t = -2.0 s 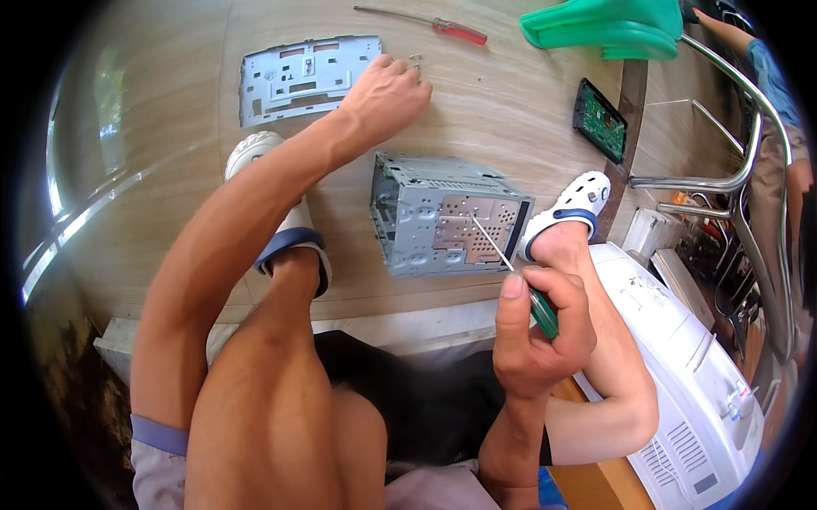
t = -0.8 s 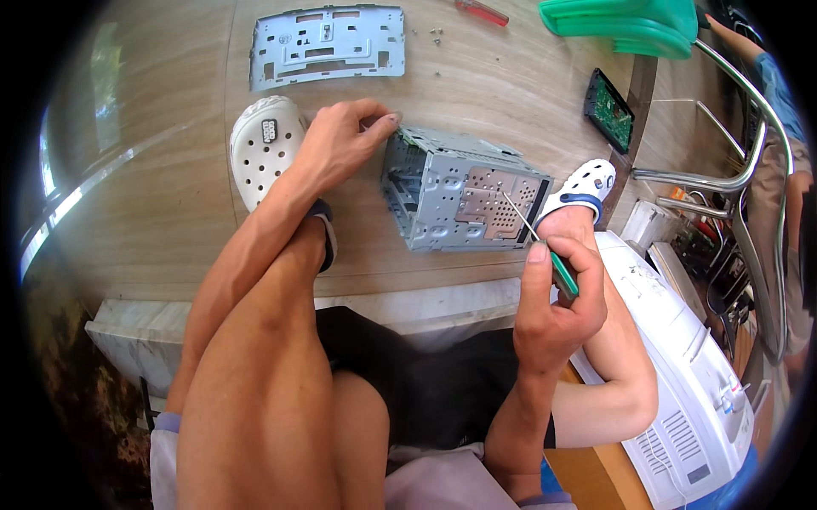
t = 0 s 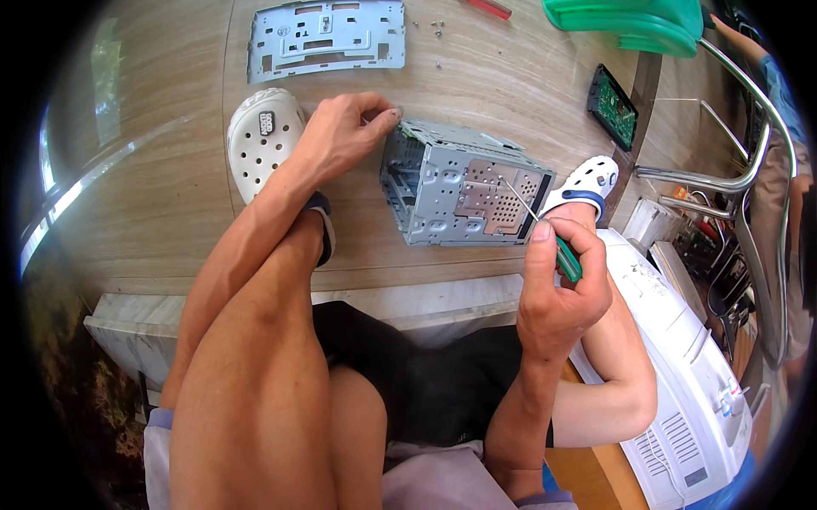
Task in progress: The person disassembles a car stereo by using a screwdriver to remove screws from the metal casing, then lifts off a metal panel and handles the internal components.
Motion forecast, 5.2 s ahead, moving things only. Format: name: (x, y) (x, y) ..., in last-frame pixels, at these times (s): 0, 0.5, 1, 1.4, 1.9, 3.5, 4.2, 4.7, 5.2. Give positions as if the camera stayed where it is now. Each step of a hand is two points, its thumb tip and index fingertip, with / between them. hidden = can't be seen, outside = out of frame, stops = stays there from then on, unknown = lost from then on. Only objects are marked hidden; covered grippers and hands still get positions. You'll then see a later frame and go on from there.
green-handled screwdriver: (548, 232) (548, 214) (544, 207) (539, 211) (547, 223) (544, 221) (547, 223) (550, 223) (588, 254)
left hand: (399, 112)/(385, 110) (400, 114)/(385, 110) (400, 114)/(391, 113) (395, 109)/(387, 103) (484, 196)/(485, 185) (486, 190)/(481, 180) (482, 188)/(480, 184) stops
right hand: (538, 228)/(552, 224) (539, 215)/(551, 207) (540, 219)/(556, 208) (539, 217)/(555, 189) (545, 211)/(557, 196) (540, 215)/(557, 197) (541, 216)/(561, 194) (551, 212)/(562, 202) (591, 247)/(602, 235)

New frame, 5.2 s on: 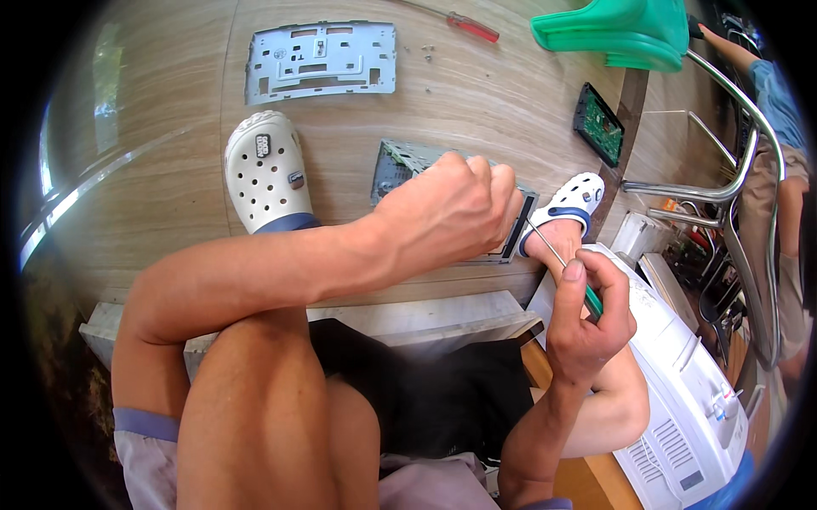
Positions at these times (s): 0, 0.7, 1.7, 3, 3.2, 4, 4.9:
green-handled screwdriver: (569, 272) (571, 285) (548, 263) (548, 264) (546, 261) (549, 266) hidden
left hand: (465, 205)/(465, 204) (472, 211)/(468, 201) (470, 205)/(470, 194) (441, 74)/(432, 72) (408, 68)/(404, 64) (427, 156)/(421, 151) (418, 245)/(416, 236)
right hand: (572, 265)/(583, 253) (573, 280)/(582, 269) (549, 259)/(557, 254) (544, 257)/(552, 251) stops

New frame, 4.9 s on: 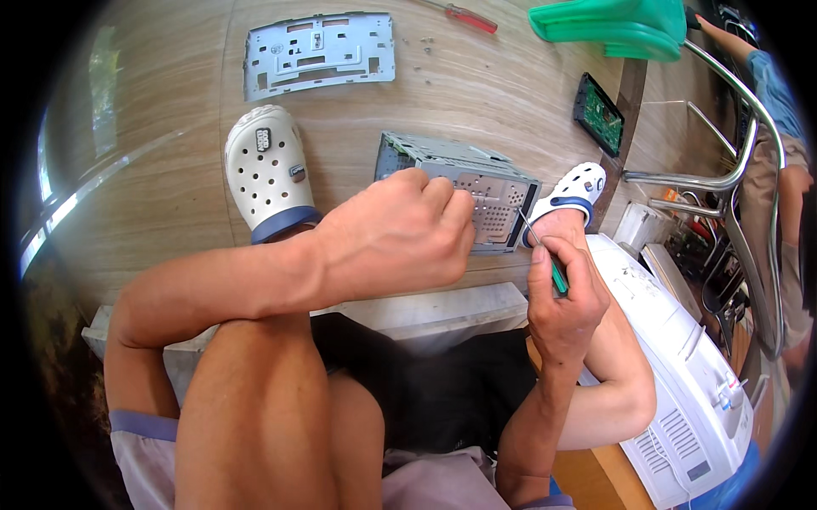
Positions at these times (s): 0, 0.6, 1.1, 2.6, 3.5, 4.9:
left hand: (421, 235)/(419, 225) (430, 222)/(436, 209) (427, 234)/(427, 222) (451, 178)/(446, 164) (400, 40)/(400, 36) (376, 135)/(367, 135)

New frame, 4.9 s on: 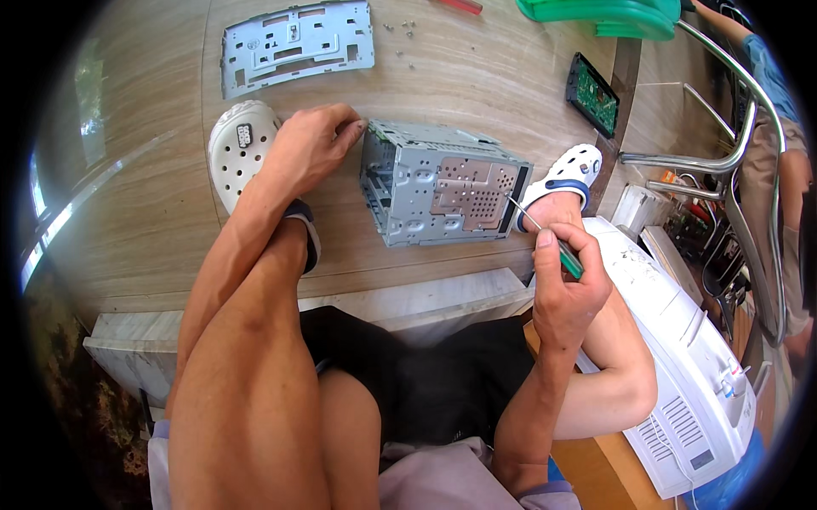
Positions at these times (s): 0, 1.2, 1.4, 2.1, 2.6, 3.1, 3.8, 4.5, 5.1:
green-handled screwdriver: (550, 240) (541, 230) (547, 233) (551, 233) (553, 229) (553, 233) (551, 229) (553, 234) (588, 267)
left hand: (361, 123)/(353, 124) (361, 121)/(355, 118) (360, 122)/(352, 118) (362, 120)/(354, 121) (361, 121)/(353, 122) (341, 147)/(338, 140) (489, 205)/(486, 193) (502, 204)/(501, 190) (489, 196)/(492, 185)
right hand: (544, 232)/(552, 227) (534, 228)/(544, 211) (551, 224)/(564, 196) (552, 222)/(564, 216) (555, 226)/(565, 211) (552, 222)/(563, 216) (548, 220)/(562, 206) (553, 235)/(558, 225) (588, 272)/(597, 266)

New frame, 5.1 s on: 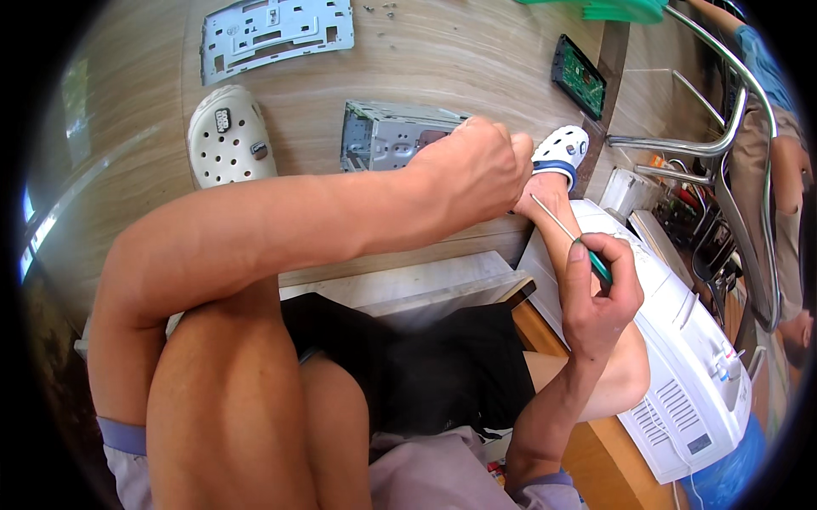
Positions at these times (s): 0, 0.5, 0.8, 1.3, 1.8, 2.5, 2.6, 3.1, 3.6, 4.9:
green-handled screwdriver: (577, 244) (564, 249) (559, 246) (551, 241) (537, 249) (507, 246) (507, 245) (505, 244) (503, 244) (493, 239)
left hand: (473, 174)/(476, 162) (464, 186)/(470, 179) (481, 176)/(480, 174) (491, 169)/(486, 172) (487, 175)/(485, 178) (496, 170)/(493, 172) (494, 169)/(490, 172) (482, 171)/(480, 167) (484, 166)/(477, 165) (488, 172)/(482, 167)
right hand: (578, 249)/(586, 243) (561, 251)/(571, 242) (556, 249)/(566, 239) (547, 241)/(558, 233) (533, 248)/(540, 241) (505, 252)/(512, 243) (506, 251)/(513, 242) (503, 251)/(511, 242) (500, 249)/(510, 240) (489, 246)/(504, 222)

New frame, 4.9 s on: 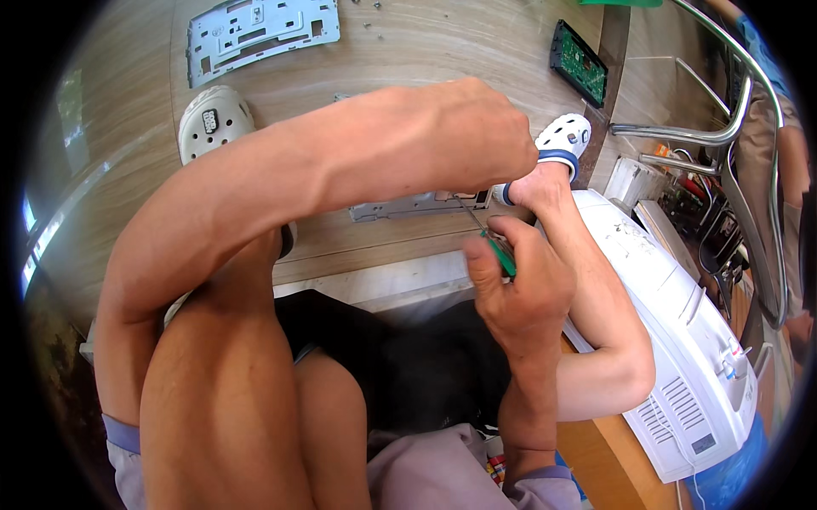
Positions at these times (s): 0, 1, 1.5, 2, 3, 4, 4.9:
green-handled screwdriver: (486, 235) (491, 234) (495, 233) (492, 231) (492, 235) (489, 229) (503, 231)
left hand: (480, 163)/(474, 159) (473, 159)/(470, 155) (474, 165)/(473, 162) (477, 164)/(476, 161) (488, 169)/(488, 162) (365, 20)/(361, 21) (399, 142)/(408, 93)

